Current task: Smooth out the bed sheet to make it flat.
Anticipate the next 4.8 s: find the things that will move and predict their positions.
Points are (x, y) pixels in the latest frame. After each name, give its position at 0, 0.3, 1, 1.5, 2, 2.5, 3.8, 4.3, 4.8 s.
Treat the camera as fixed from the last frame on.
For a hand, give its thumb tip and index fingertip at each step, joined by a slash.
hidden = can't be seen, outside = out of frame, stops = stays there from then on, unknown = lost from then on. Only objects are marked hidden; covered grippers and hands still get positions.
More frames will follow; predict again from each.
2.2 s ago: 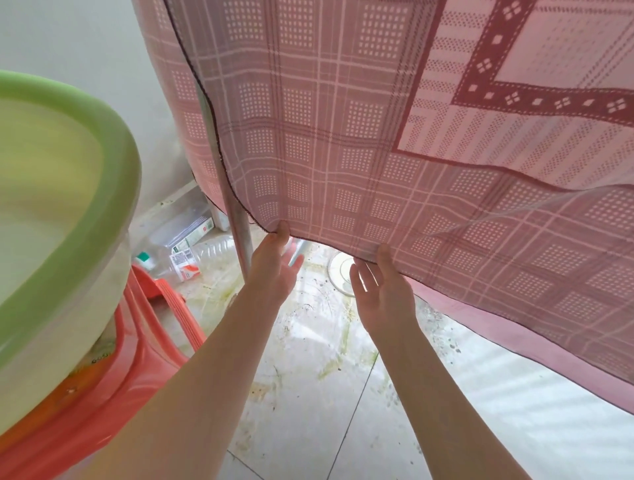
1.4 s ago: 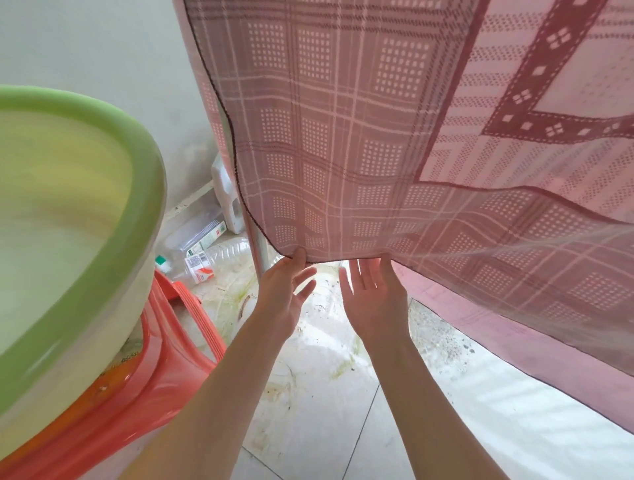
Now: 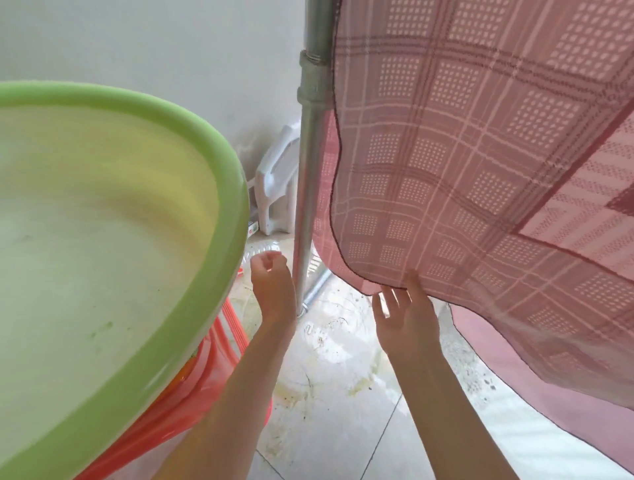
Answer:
pink patterned bed sheet: (475, 178) (462, 160) (447, 168) (450, 183) (425, 177) (406, 196) (433, 196) (455, 215) (583, 283)
left hand: (278, 259)/(283, 253) (298, 197)/(309, 192) (279, 221)/(274, 226) (287, 244)/(281, 267) (259, 255)/(264, 252) (250, 251)/(258, 248) (258, 230)/(263, 240) (320, 284)/(320, 293) (479, 321)/(481, 319)
right hand: (402, 268)/(398, 264) (381, 268)/(383, 263) (340, 269)/(337, 269) (342, 280)/(341, 279) (295, 255)/(300, 257) (267, 254)/(270, 260) (400, 309)/(393, 313) (450, 335)/(445, 331) outside

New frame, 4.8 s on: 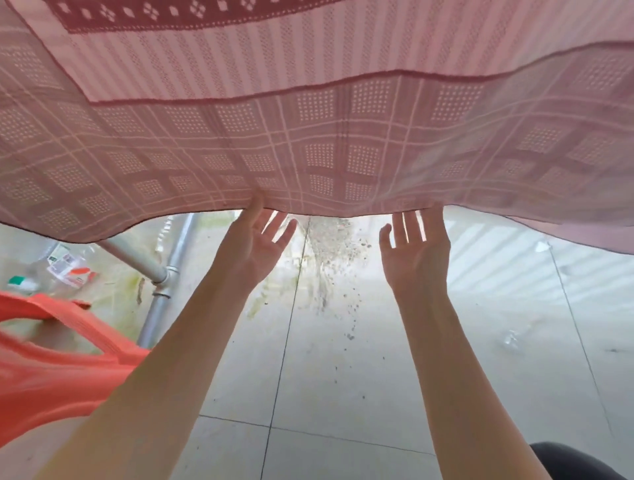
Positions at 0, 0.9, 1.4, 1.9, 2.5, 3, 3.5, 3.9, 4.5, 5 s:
pink patterned bed sheet: (317, 109) (429, 98) (441, 89) (566, 121) (620, 139) outside outside outside (425, 179) (425, 179)
left hand: (266, 192)/(274, 189) (249, 155)/(252, 167) (306, 178)/(316, 189) (531, 205)/(527, 202) (515, 209)/(509, 210) (506, 222)/(512, 218) (511, 230)/(516, 225) (521, 238)/(519, 244) unknown
right hand: (425, 199)/(416, 193) (461, 200)/(455, 200) (460, 199)/(450, 200) outside outside outside outside outside unknown

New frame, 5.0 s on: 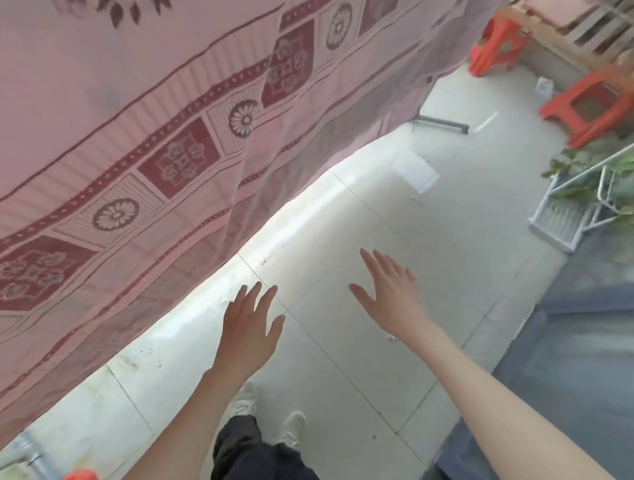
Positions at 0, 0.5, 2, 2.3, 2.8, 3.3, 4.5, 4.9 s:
pink patterned bed sheet: (188, 148) (188, 148) (188, 148) (409, 54) (398, 58) (394, 62) (388, 65) (388, 64)
left hand: (281, 310)/(272, 282) (365, 184)/(354, 167) (444, 94)/(438, 84) (435, 87)/(425, 87) (420, 83)/(421, 84) (410, 93)/(409, 95) (399, 105)/(403, 104) (402, 105)/(403, 105)
right hand: (351, 281)/(363, 245) (431, 156)/(440, 137) (467, 66)/(464, 58) (458, 54)/(446, 66) (455, 61)/(458, 63) (447, 75)/(453, 78) (445, 71)/(433, 76) (442, 78)/(442, 77)

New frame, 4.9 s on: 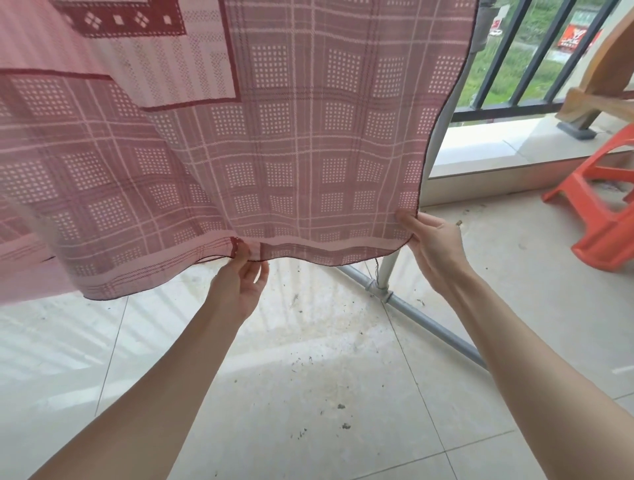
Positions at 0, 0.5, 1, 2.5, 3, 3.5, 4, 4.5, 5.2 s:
pink patterned bed sheet: (228, 134) (201, 143) (88, 188) (50, 164) hidden hidden hidden hidden hidden
left hand: (252, 245)/(249, 244) (250, 274)/(259, 271) (22, 370)/(32, 350) outside outside unknown
right hand: (393, 215)/(387, 213) (383, 242)/(383, 255) (152, 289)/(150, 289) (192, 280)/(183, 286) outside/(59, 184) unknown

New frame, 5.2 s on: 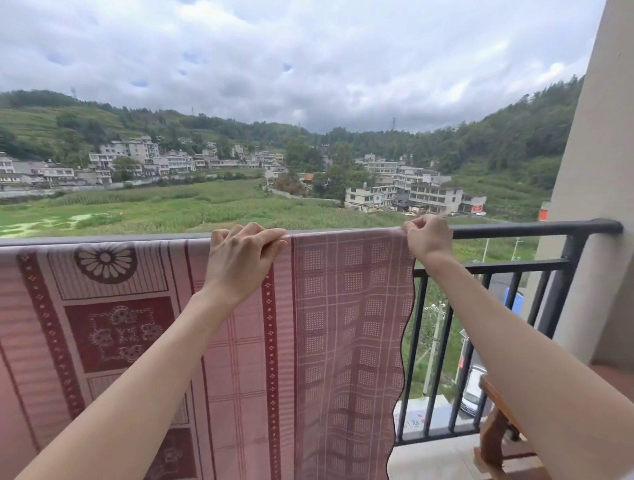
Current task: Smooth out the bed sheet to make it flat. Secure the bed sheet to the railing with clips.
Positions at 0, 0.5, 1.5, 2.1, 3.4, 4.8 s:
pink patterned bed sheet: (218, 356) (223, 362) (275, 373) stops
white plastic clip: hidden hidden outside outside outside (393, 384)
left hand: (284, 239)/(282, 226) (282, 263)/(289, 236) outside outside outside (384, 415)/(381, 423)
right hand: (409, 220)/(407, 228) (389, 260)/(394, 226) outside outside outside (386, 389)/(395, 391)

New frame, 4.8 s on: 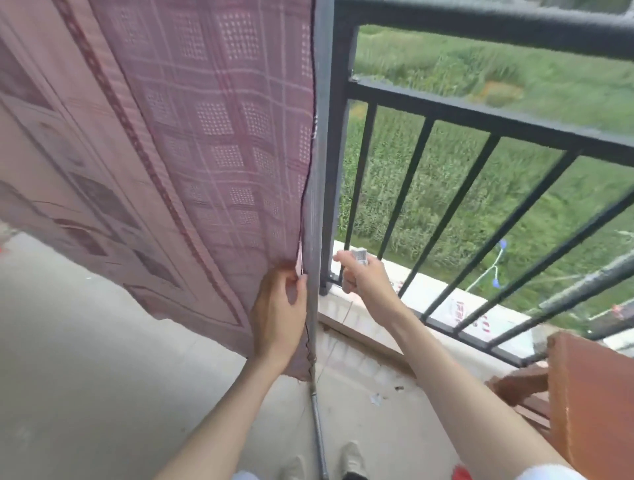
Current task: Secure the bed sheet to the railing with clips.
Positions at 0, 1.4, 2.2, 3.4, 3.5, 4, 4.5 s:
pink patterned bed sheet: (178, 158) (185, 174) (214, 190) (198, 191) (198, 188) (186, 186) (194, 190)
white plastic clip: (358, 258) (328, 239) (353, 277) (368, 268) (367, 263) (352, 257) (348, 262)
left hand: (302, 276)/(292, 280) (296, 271)/(307, 272) (327, 295)/(328, 289) (327, 292)/(328, 292) stops
right hand: (335, 256)/(344, 264) (313, 244)/(331, 249) (339, 282)/(338, 292) (368, 270)/(368, 266) (367, 274)/(366, 261) (362, 267)/(357, 262) (358, 269)/(370, 281)

